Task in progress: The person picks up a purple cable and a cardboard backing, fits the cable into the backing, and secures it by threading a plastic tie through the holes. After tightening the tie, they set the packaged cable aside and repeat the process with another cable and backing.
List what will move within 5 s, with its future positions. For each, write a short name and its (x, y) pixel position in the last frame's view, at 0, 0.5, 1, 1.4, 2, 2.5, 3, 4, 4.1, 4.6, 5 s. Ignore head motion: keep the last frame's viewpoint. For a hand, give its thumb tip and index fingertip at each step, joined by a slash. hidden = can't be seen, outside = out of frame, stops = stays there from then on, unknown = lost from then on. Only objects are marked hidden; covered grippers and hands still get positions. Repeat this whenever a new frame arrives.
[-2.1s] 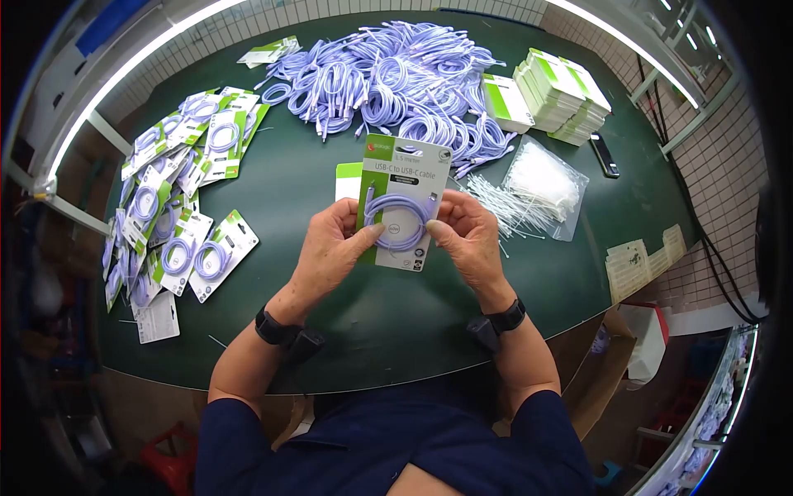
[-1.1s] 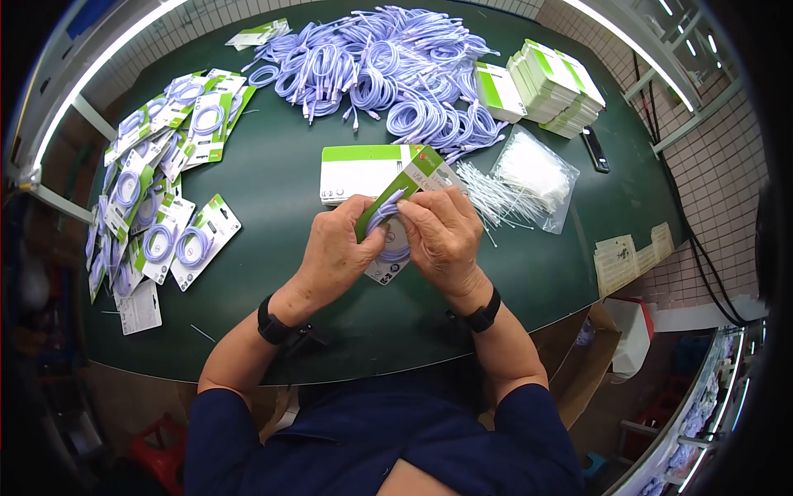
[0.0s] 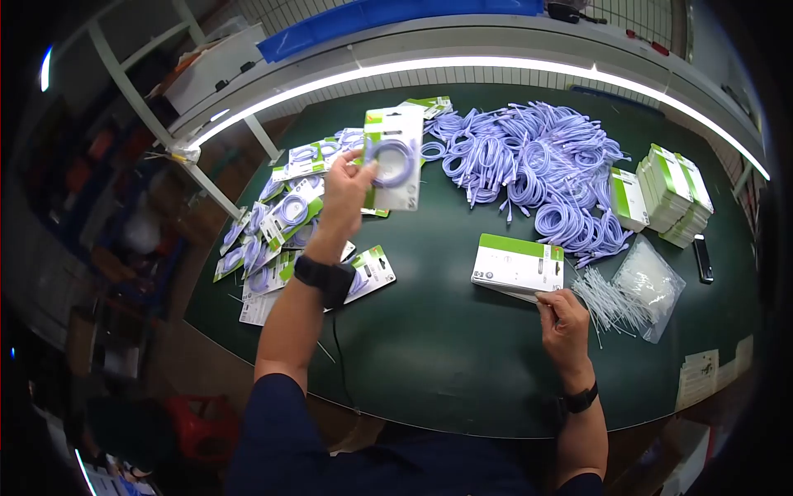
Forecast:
purple cable packaged on card: (392, 159) (351, 165) stops
coiled purple cable: hidden hidden hidden (561, 210) (534, 188) (550, 183) (554, 270) (545, 278) (546, 284) (536, 291) (531, 296)
left hand: (374, 165)/(367, 153) (349, 169)/(337, 154) (562, 225)/(556, 205) (564, 233)/(564, 199) (540, 192)/(534, 183) (535, 160)/(541, 151) (532, 247)/(546, 235) (524, 270)/(540, 265) (525, 275)/(540, 270) (505, 263)/(534, 261) (512, 255)/(533, 261)
right hand: (542, 302)/(541, 296) (535, 308)/(533, 302) (533, 306)/(532, 300) (533, 312)/(534, 305) (532, 316)/(531, 310) (540, 308)/(540, 301) (535, 317)/(531, 311) (561, 295)/(546, 283) (562, 294)/(549, 278) (570, 290)/(556, 269) (559, 290)/(538, 279)

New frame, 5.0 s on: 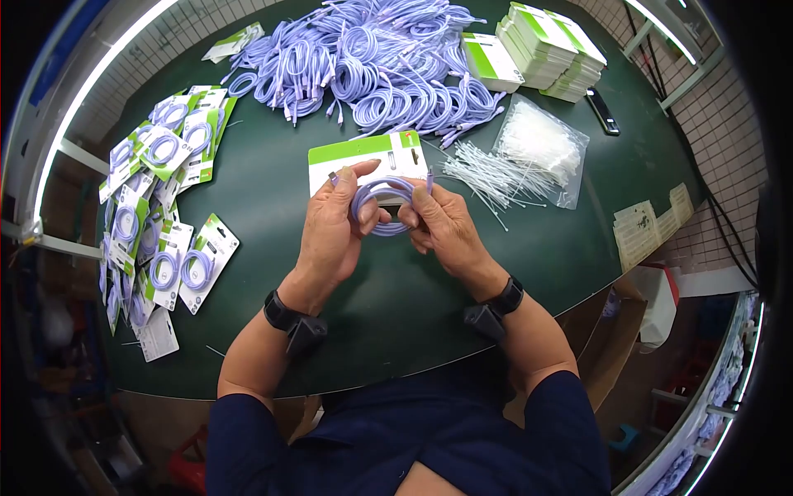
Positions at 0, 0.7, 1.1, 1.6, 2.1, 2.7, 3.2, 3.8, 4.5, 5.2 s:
coiled purple cable: (385, 205) (360, 241) (355, 228) (362, 229) (367, 245) (364, 257) (376, 231) (367, 242) (372, 253) (367, 240)
left hand: (338, 164)/(373, 160) (349, 218)/(359, 214) (318, 201)/(325, 188) (324, 188)/(342, 185) (349, 210)/(367, 231) (371, 247)/(376, 236) (339, 209)/(365, 201) (350, 214)/(371, 220) (366, 248)/(366, 233) (366, 236)/(354, 198)
right hand: (418, 185)/(387, 180) (377, 239)/(380, 260) (380, 206)/(370, 230) (381, 220)/(385, 248) (375, 232)/(376, 258) (373, 245)/(389, 272) (395, 204)/(383, 232) (384, 221)/(384, 245) (376, 251)/(389, 265) (378, 242)/(391, 259)

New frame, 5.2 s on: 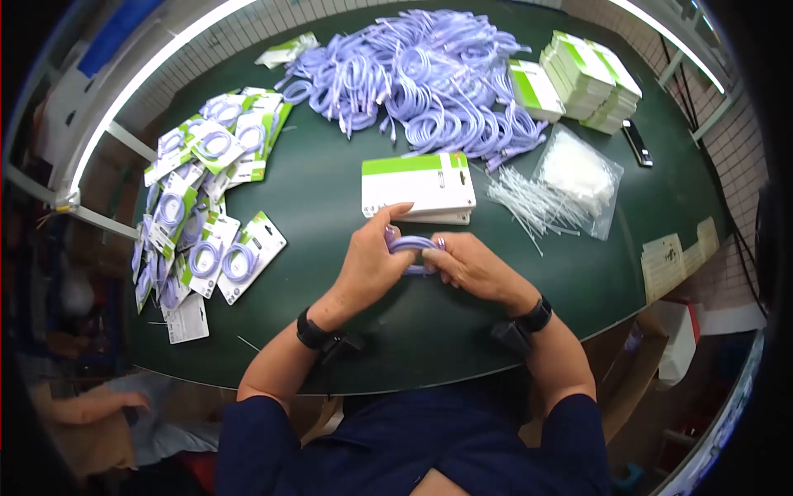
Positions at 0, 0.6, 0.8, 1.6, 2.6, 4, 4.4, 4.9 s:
coiled purple cable: (414, 252) (438, 211) (442, 213) (410, 209) (432, 202) (496, 156) (426, 209) (432, 204)
green and white cardboard backing: (418, 184) (418, 184) (418, 184) (418, 184) (418, 184) (426, 185) (423, 258) (404, 251)
left hand: (413, 248)/(405, 211) (471, 270)/(477, 210) (457, 266)/(473, 218) (414, 261)/(421, 256) (418, 246)/(435, 242) (392, 189)/(400, 173) (403, 272)/(413, 260) (400, 273)/(403, 265)
right hand: (425, 254)/(434, 272) (458, 218)/(450, 232) (456, 215)/(457, 198) (439, 256)/(425, 234) (445, 252)/(449, 240) (488, 202)/(497, 190) (433, 242)/(438, 234) (427, 238)/(432, 232)

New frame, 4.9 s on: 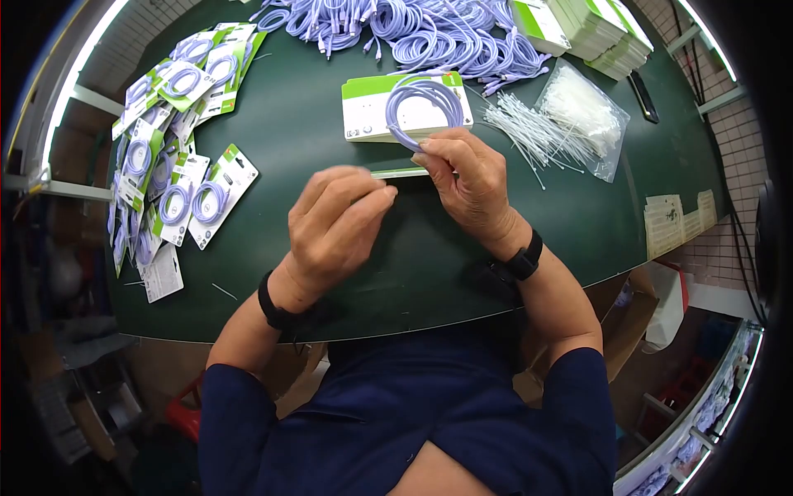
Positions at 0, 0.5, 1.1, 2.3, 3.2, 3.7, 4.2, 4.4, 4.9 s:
coiled purple cable: (424, 115) (391, 153) (410, 129) (404, 128) (363, 101) (391, 134) (481, 277) (479, 280) (481, 271)
green and white cardboard backing: (390, 174) (377, 195) (407, 146) (400, 141) (376, 116) (393, 141) (440, 259) (438, 263) (435, 254)
white plastic zip tie: hidden hidden hidden hidden hidden (537, 90) (496, 151) (486, 150) (474, 133)
left hand: (385, 196)/(390, 184) (368, 211)/(378, 199) (405, 176)/(413, 146) (390, 142)/(392, 131) (351, 103)/(350, 96) (380, 121)/(373, 104) (422, 258)/(441, 238) (415, 264)/(438, 243) (416, 253)/(442, 233)
right hand: (417, 156)/(424, 147) (405, 202)/(406, 191) (423, 180)/(426, 163) (405, 182)/(401, 162) (514, 138)/(520, 134) (535, 100)/(540, 99) (491, 128)/(484, 123) (476, 140)/(464, 128) (466, 136)/(460, 135)

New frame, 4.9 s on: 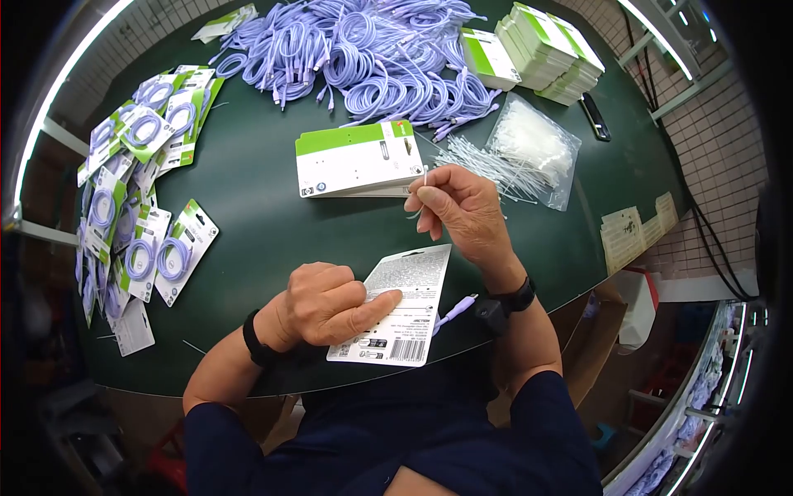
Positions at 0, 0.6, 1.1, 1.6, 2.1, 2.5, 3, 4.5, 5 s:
coiled purple cable: (439, 322) (453, 337) (453, 337) (455, 339) (455, 339) (456, 334) (392, 275) (410, 132) (421, 134)
green and white cardboard backing: (394, 308) (396, 323) (392, 325) (392, 327) (393, 327) (394, 326) (370, 269) (418, 135) (422, 137)
white plastic zip tie: (424, 188) (435, 238) (424, 276) (417, 274) (409, 264) (392, 290) (383, 235) (409, 216) (410, 195)
left hand: (375, 310)/(398, 292) (373, 323)/(399, 311) (375, 325)/(396, 308) (373, 328)/(398, 314) (371, 326)/(399, 313) (380, 319)/(399, 306) (378, 267)/(374, 250) (395, 138)/(384, 127) (401, 147)/(402, 141)
right hand: (417, 192)/(411, 192) (407, 238)/(405, 223) (401, 292)/(395, 270) (399, 286)/(392, 272) (393, 287)/(388, 269) (393, 304)/(385, 291) (448, 194)/(449, 167) (405, 209)/(407, 205) (415, 189)/(416, 176)

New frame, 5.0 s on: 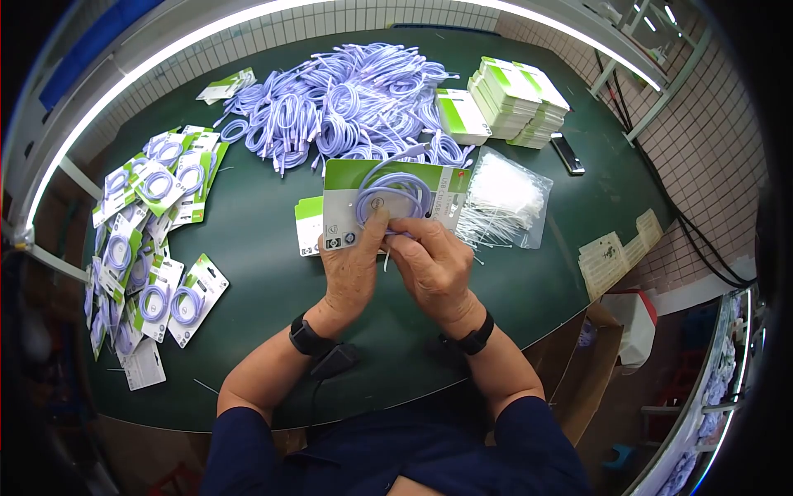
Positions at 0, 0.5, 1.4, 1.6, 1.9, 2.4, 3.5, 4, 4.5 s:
coiled purple cable: (394, 202) (407, 204) (402, 199) (402, 198) (402, 198) (411, 204) stops
white plastic zip tie: (388, 252) (397, 254) (399, 273) (400, 274) (400, 273) (416, 260) (410, 245) stops
left hand: (379, 214)/(380, 208) (388, 218)/(387, 210) (381, 207)/(383, 186) (384, 207)/(384, 187) (379, 211)/(376, 189) (390, 216)/(390, 207) stops
right hand: (393, 246)/(391, 237) (398, 241)/(404, 241) (390, 264)/(399, 260) (391, 264)/(399, 263) (390, 264)/(398, 263) (397, 258)/(412, 250) (408, 259)/(403, 259) stops

